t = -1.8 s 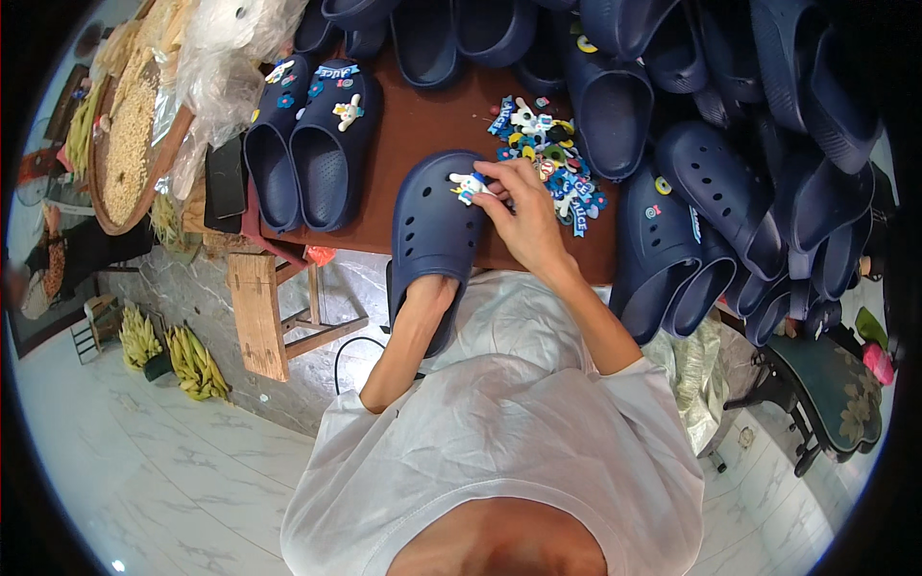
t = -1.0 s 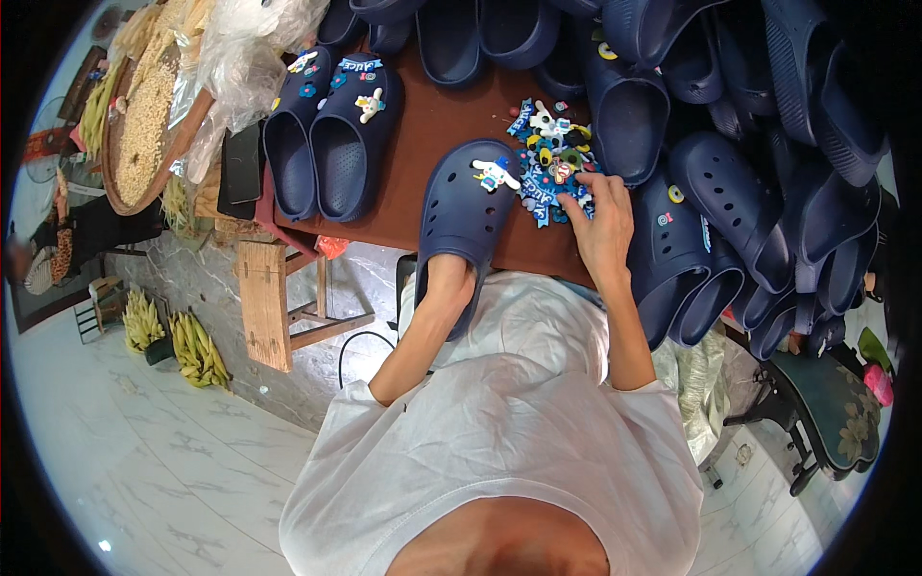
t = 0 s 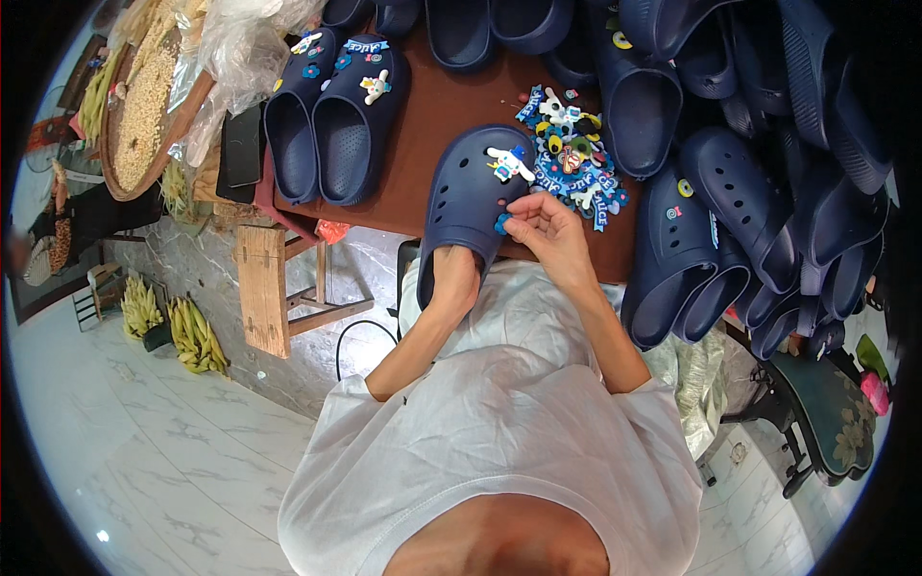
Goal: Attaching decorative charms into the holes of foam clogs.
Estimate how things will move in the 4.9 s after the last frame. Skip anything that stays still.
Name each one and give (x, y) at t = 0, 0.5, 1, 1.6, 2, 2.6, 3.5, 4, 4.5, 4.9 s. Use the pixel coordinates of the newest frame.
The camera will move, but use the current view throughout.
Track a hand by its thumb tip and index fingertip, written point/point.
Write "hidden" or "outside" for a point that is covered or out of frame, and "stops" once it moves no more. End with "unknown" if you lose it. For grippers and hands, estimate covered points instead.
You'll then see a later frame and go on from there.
white cartoon bunny charm: (509, 163) (511, 168) (502, 162) (508, 165) (508, 163) (528, 173) (514, 185) (504, 189) (509, 183) (512, 181)
blue flower charm: (503, 223) (499, 227) (493, 221) (500, 224) (500, 221) (515, 232) (497, 244) (488, 249) (493, 242) (499, 240)
small pink and blue number charm: hidden hidden hidden (601, 222) (580, 220) (517, 211) (496, 223) (486, 228) (493, 220) (498, 218)
left hand: (470, 216)/(477, 201) (476, 225)/(478, 206) (463, 222)/(470, 208) (471, 248)/(474, 225) (452, 223)/(466, 199) (477, 233)/(485, 215) (478, 245)/(470, 217) (476, 244)/(468, 217) (459, 228)/(464, 214) (454, 225)/(467, 201)
right hand: (506, 222)/(507, 211) (503, 225)/(508, 217) (542, 234)/(543, 225) (581, 220)/(598, 215) (582, 220)/(587, 217) (526, 210)/(525, 202) (505, 228)/(507, 219) (504, 238)/(494, 223) (564, 186)/(572, 169) (571, 172)/(582, 163)

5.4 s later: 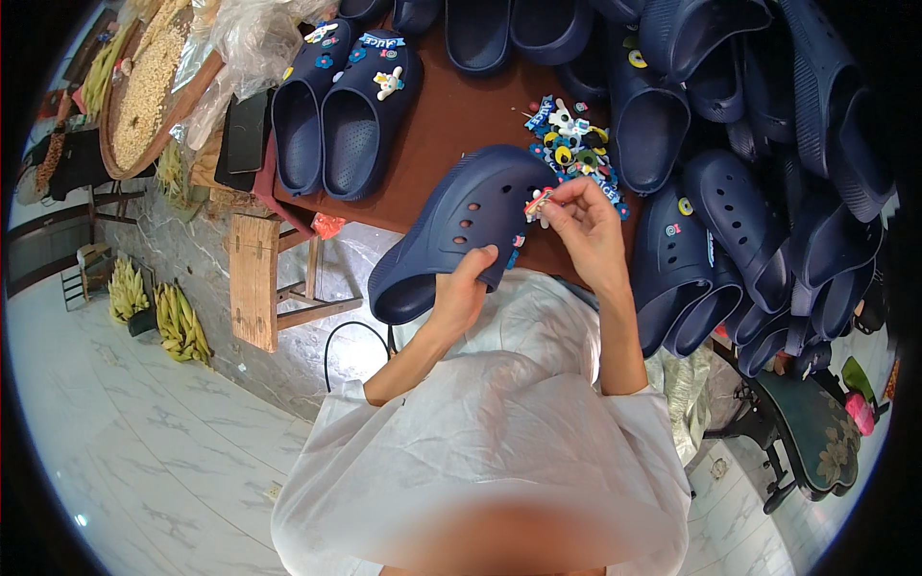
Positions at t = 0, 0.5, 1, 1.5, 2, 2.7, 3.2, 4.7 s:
navy foam clog: (461, 230) (456, 241) (450, 256) (446, 265) (452, 243) (462, 233) stops
white cartoon bunny charm: hidden hidden hidden hidden (547, 235) (526, 230) (538, 228) hidden
blue flower charm: (513, 259) hidden hidden hidden (505, 282) (491, 274) (501, 272) hidden
small pink and blue number charm: (519, 240) hidden hidden hidden hidden (499, 258) (510, 254) hidden
red and white cartoon charm: (537, 203) (530, 213) (532, 230) (530, 238) (517, 217) (487, 206) (501, 205) hidden
left hand: (489, 247)/(487, 216) (508, 271)/(512, 254) (513, 282)/(514, 269) (509, 292)/(507, 286) (494, 273)/(497, 240) (461, 256)/(459, 225) (471, 231)/(466, 209) (502, 258)/(500, 226)
right hand: (546, 205)/(553, 196) (534, 210)/(534, 201) (541, 225)/(541, 215) (540, 230)/(546, 223) (522, 231)/(532, 216) (580, 230)/(586, 208) (607, 232)/(614, 222) (530, 239)/(527, 218)

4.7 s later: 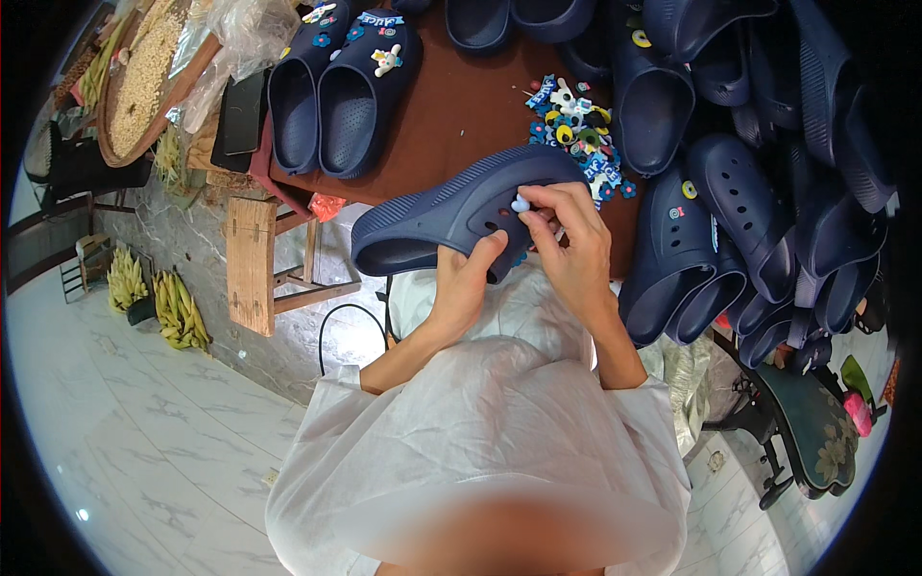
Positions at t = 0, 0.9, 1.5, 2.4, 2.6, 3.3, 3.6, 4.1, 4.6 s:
navy foam clog: (464, 213) (461, 212) (449, 220) (452, 218) (459, 218) (482, 210) stops
white cartoon bunny charm: hidden hidden hidden hidden (531, 244) (547, 228) (549, 227) (562, 225) (559, 225)
blue flower charm: hidden hidden hidden (488, 274) (489, 272) (496, 259) (499, 259) (511, 256) (509, 257)
small pink and blue number charm: hidden hidden hidden hidden (504, 260) (509, 246) (513, 245) (527, 243) (523, 242)
red and white cartoon charm: hidden hidden hidden hidden (509, 211) (513, 193) (514, 194) (536, 193) (532, 193)
light blue heart charm: (520, 203) (505, 219) (491, 224) (479, 219) (473, 206) (476, 189) (478, 190) (499, 186) (494, 188)
left hand: (500, 235)/(499, 203) (501, 224)/(498, 205) (484, 233)/(478, 211) (462, 229)/(459, 207) (452, 221)/(460, 206) (440, 220)/(456, 201) (442, 224)/(457, 202) (462, 224)/(473, 201) (460, 225)/(469, 200)
right hand: (529, 216)/(526, 195) (517, 225)/(520, 208) (503, 228)/(509, 224) (492, 231)/(497, 217) (530, 215)/(536, 204) (579, 175)/(590, 159) (579, 176)/(595, 167) (602, 179)/(608, 176) (608, 172)/(605, 160)

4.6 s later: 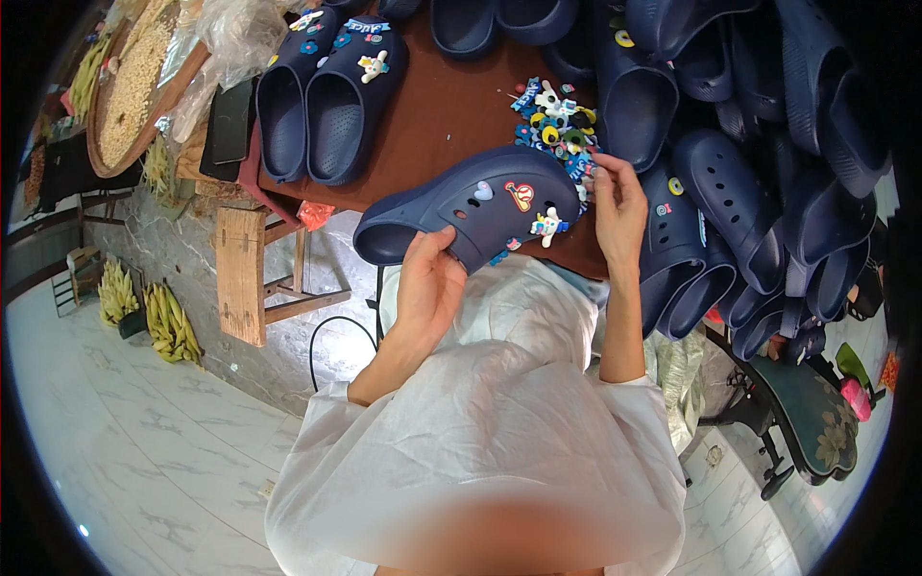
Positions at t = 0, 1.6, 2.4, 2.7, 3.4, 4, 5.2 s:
navy foam clog: (471, 209) (461, 208) (473, 195) (475, 195) (453, 203) stops
white cartoon bunny charm: (547, 225) (540, 227) (542, 197) (541, 195) hidden hidden hidden
blue flower charm: (498, 258) (496, 254) (496, 240) (497, 239) (503, 240) stops
small pink and blue number charm: (513, 243) (510, 243) (508, 223) (509, 221) (514, 223) stops
red and white cartoon charm: (520, 194) (524, 203) (498, 169) (498, 169) hidden hidden (512, 175)
light blue heart charm: (483, 190) (486, 198) (461, 173) (462, 173) (474, 174) stops
small pink and teal charm: (591, 160) (452, 220) (440, 198) (442, 200) (456, 205) stops
left hand: (449, 227)/(458, 203) (465, 220)/(461, 198) (434, 187)/(449, 181) (434, 183)/(452, 180) (445, 191)/(456, 184) (451, 190)/(459, 183) (452, 195)/(466, 185)
right hand: (595, 172)/(592, 161) (544, 244)/(539, 226) (569, 187)/(574, 161) (565, 183)/(571, 159) (473, 183)/(477, 162) (490, 187)/(490, 169) (524, 183)/(520, 168)

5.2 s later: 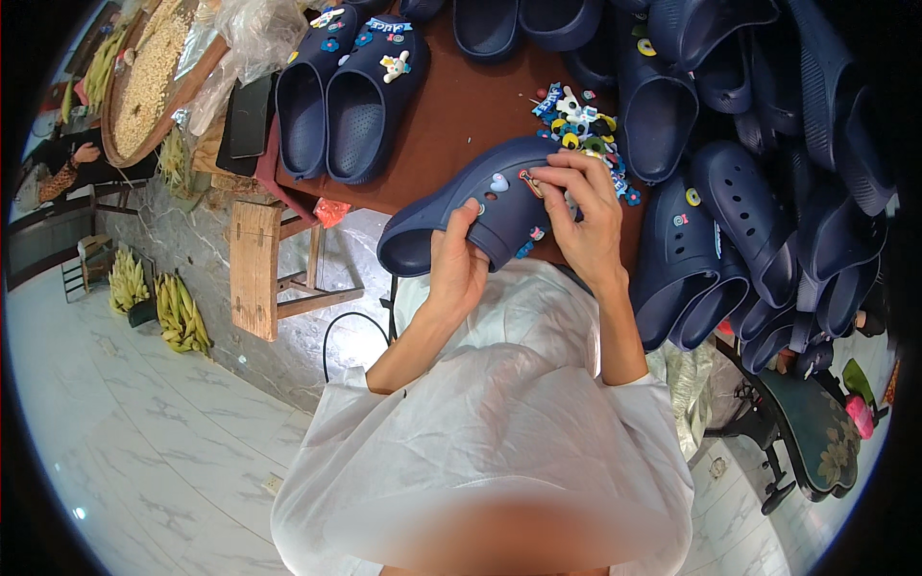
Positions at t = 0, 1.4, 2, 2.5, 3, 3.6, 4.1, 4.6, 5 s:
navy foam clog: (478, 209) (479, 196) (280, 63) (316, 20) (307, 13) (317, 15) stops
navy foam clog: (703, 27) (703, 27) (703, 27) (703, 27) (703, 27) outside outside (455, 192) (466, 183)
white cartoon bunny charm: hidden (546, 172) outside outside outside outside stops
blue flower charm: (524, 249) (512, 223) (295, 25) outside hidden hidden hidden hidden hidden
small pink and blue number charm: (537, 233) (522, 203) (296, 10) hidden hidden hidden hidden hidden hidden
red and white cartoon charm: (532, 181) (500, 150) (274, 4) hidden hidden hidden hidden hidden hidden
light blue heart charm: (498, 183) (466, 163) hidden hidden hidden hidden hidden hidden hidden
small pink and teal charm: (480, 209) (445, 188) hidden hidden hidden hidden hidden hidden hidden
left hand: (471, 199)/(485, 189) (496, 243)/(485, 198) (282, 40)/(283, 44) outside outside outside (463, 117)/(459, 87) (448, 287)/(445, 270) (491, 272)/(484, 248)
right hand: (543, 190)/(539, 174) (566, 170)/(578, 137) (564, 209)/(563, 193) (579, 216)/(576, 203) (573, 216)/(569, 205) (580, 220)/(577, 208) (600, 209)/(601, 196) (584, 202)/(629, 180) (584, 200)/(627, 179)

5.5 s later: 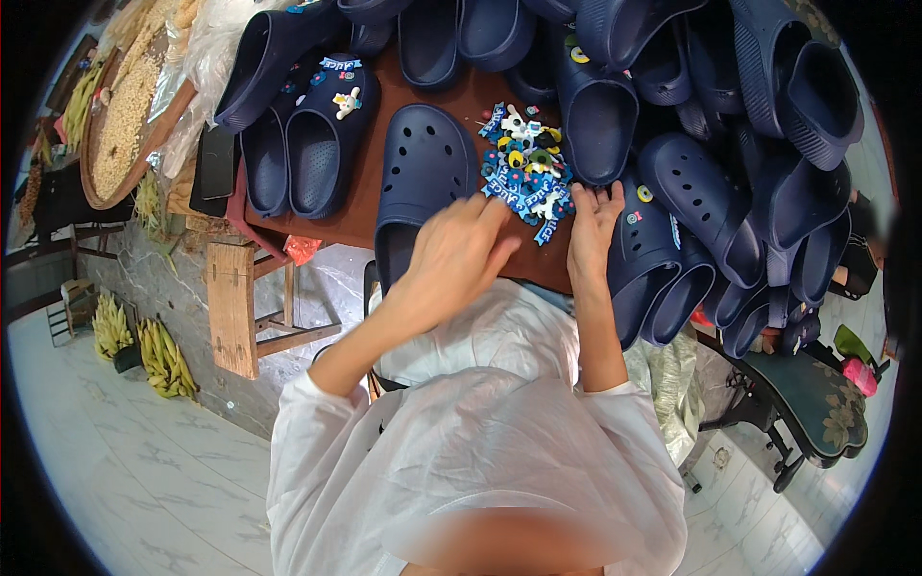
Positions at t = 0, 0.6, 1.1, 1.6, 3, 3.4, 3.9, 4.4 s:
white and blue cartoon charm: hidden hidden hidden hidden (551, 214) (543, 212) (546, 219) (514, 212)
left hand: (511, 242)/(501, 221) (558, 136)/(551, 115) (546, 148)/(545, 142) (512, 130)/(523, 108) unknown
right hand: (575, 186)/(613, 180) (575, 185)/(614, 177) (574, 186)/(614, 175) (570, 211)/(596, 188) (552, 224)/(563, 203) (539, 232)/(548, 206) (551, 224)/(559, 217) (521, 214)/(527, 205)

